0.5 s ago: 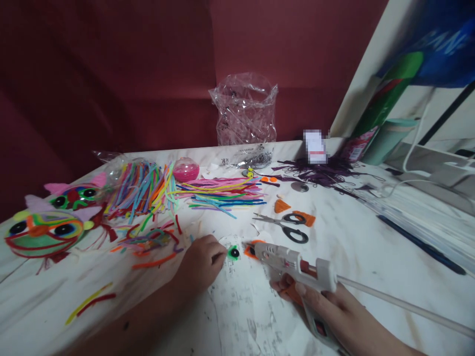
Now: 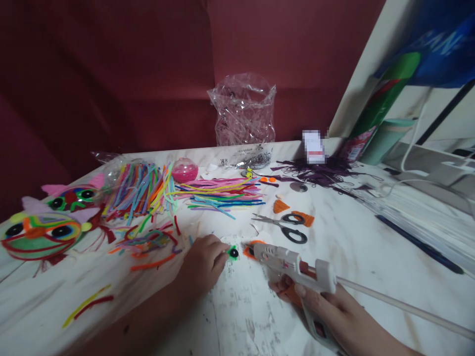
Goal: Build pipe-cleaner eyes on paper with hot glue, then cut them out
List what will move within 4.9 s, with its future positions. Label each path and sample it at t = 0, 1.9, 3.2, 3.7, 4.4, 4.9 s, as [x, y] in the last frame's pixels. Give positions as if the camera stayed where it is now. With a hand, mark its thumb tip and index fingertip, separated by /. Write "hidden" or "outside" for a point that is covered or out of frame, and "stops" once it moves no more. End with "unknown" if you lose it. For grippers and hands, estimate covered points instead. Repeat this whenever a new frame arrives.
white hot glue gun: [297, 269] [342, 228] [327, 233] stops
left hand: [225, 252]/[230, 253] [215, 255]/[220, 264] [220, 264]/[229, 271] [222, 264]/[233, 269] stops
right hand: [293, 281]/[283, 297] [353, 240]/[356, 237] [232, 247]/[231, 252] [237, 245]/[229, 255] [244, 254]/[234, 259] [246, 262]/[233, 269]

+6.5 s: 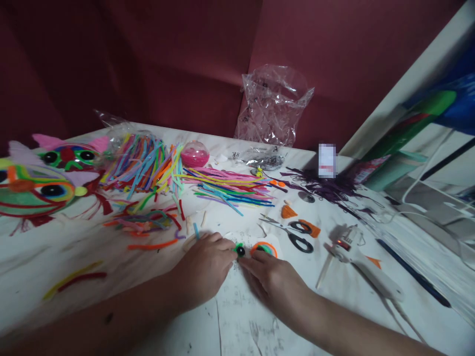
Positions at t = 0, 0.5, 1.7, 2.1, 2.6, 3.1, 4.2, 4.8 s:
left hand: [230, 259]/[236, 267] [230, 259]/[235, 269] [230, 261]/[236, 267] [225, 252]/[232, 260] [222, 255]/[232, 264] [222, 251]/[234, 253] [221, 245]/[230, 249] [180, 186]/[175, 194]
right hand: [247, 268]/[238, 273] [340, 251]/[329, 246] [243, 253]/[233, 248] [241, 253]/[233, 250] [242, 254]/[234, 252] [250, 249]/[232, 244] [256, 248]/[238, 247] [288, 239]/[290, 259]

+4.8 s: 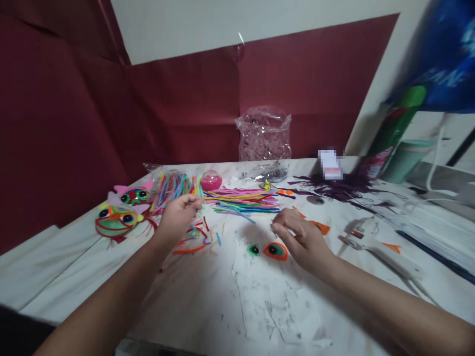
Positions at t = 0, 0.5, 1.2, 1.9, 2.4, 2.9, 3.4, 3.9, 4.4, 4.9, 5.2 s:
short light blue pipe cleaner: [219, 238] [219, 238] [217, 237] [238, 223] [244, 237] [244, 237] [246, 244] [250, 243] [251, 249] stops
left hand: [203, 202]/[201, 208] [212, 236]/[215, 242] [215, 234]/[216, 240] [245, 223]/[240, 226] [251, 237]/[246, 242] [249, 236]/[246, 245] [249, 236]/[240, 244] [252, 242]/[248, 256] [252, 252]/[244, 261] stops
right hand: [272, 224]/[278, 239] [279, 212]/[276, 219] [286, 203]/[280, 208] [276, 215]/[273, 220] [262, 242]/[257, 247] [261, 244]/[255, 247] [259, 243]/[258, 251] [261, 250]/[265, 258] [258, 247]/[260, 254] [257, 241]/[263, 252] [259, 257]/[263, 263]

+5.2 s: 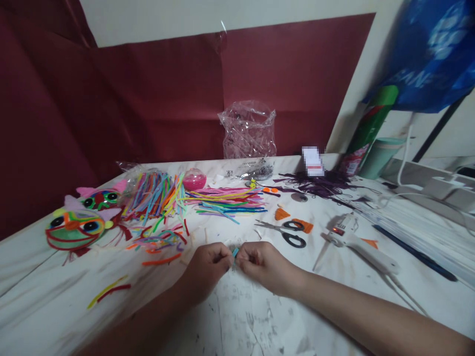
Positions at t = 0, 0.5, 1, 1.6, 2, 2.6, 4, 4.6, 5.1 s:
white hot glue gun: [349, 239] [349, 239] [349, 239] [349, 239] [349, 239] [374, 223] [266, 239] [261, 241] [263, 243]
short light blue pipe cleaner: [235, 253] [219, 242] [227, 254] [228, 253] [225, 252] [226, 257] [231, 263] stops
left hand: [231, 260]/[228, 268] [220, 245]/[216, 248] [221, 254]/[224, 257] [226, 257]/[232, 249] [220, 254]/[219, 260] [221, 263]/[225, 261] [226, 265]/[231, 269] stops
right hand: [241, 264]/[244, 272] [245, 236]/[248, 243] [244, 238]/[247, 245] [280, 184]/[279, 189] [360, 216]/[358, 223] [371, 239]/[369, 229] [265, 251]/[273, 261] [257, 253]/[256, 260] [259, 255]/[261, 261]

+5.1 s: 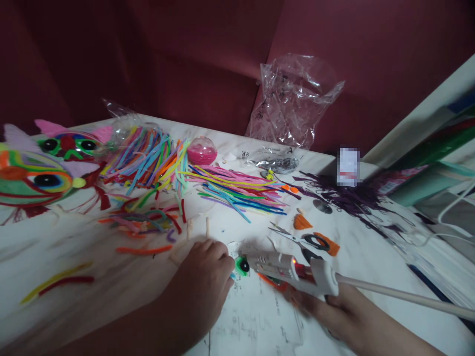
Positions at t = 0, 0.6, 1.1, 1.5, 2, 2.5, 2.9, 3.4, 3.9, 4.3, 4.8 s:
white hot glue gun: [296, 272] [296, 273] [296, 272] [301, 267] [320, 270] [299, 285] [290, 287] stops
left hand: [228, 276]/[231, 282] [228, 276]/[230, 281] [229, 276]/[230, 282] [228, 273]/[229, 282] [222, 270]/[224, 287] stops
right hand: [290, 289]/[283, 290] [292, 293]/[294, 300] [291, 290]/[292, 301] [298, 287]/[295, 292] [311, 292]/[310, 309] [295, 309]/[288, 311] [289, 311]/[278, 294] [289, 314]/[276, 297] [290, 313]/[277, 299] [290, 313]/[276, 293] [290, 312]/[275, 300]

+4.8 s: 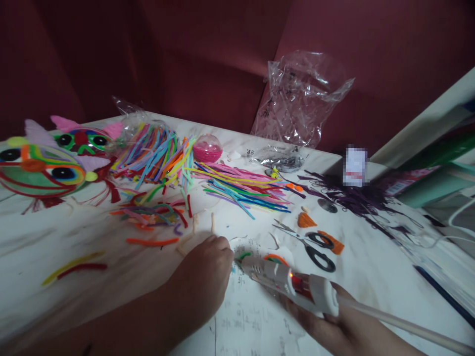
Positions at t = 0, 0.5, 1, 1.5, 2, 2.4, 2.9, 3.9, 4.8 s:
white hot glue gun: [293, 283] [293, 284] [293, 284] [327, 276] [319, 294] [306, 297] [306, 297] [304, 296] [356, 272]
left hand: [225, 265]/[226, 279] [227, 263]/[227, 278] [226, 263]/[226, 278] [223, 264]/[226, 277] [222, 266]/[224, 276] [224, 264]/[225, 276] [225, 264]/[226, 277] [225, 264]/[226, 277] [219, 260]/[226, 260]
right hand: [294, 303]/[279, 292] [294, 303]/[279, 289] [294, 304]/[280, 292] [311, 298]/[296, 291] [320, 319]/[308, 296] [317, 317]/[316, 327] [314, 319]/[310, 328] [311, 318]/[306, 322] [332, 293]/[311, 297]

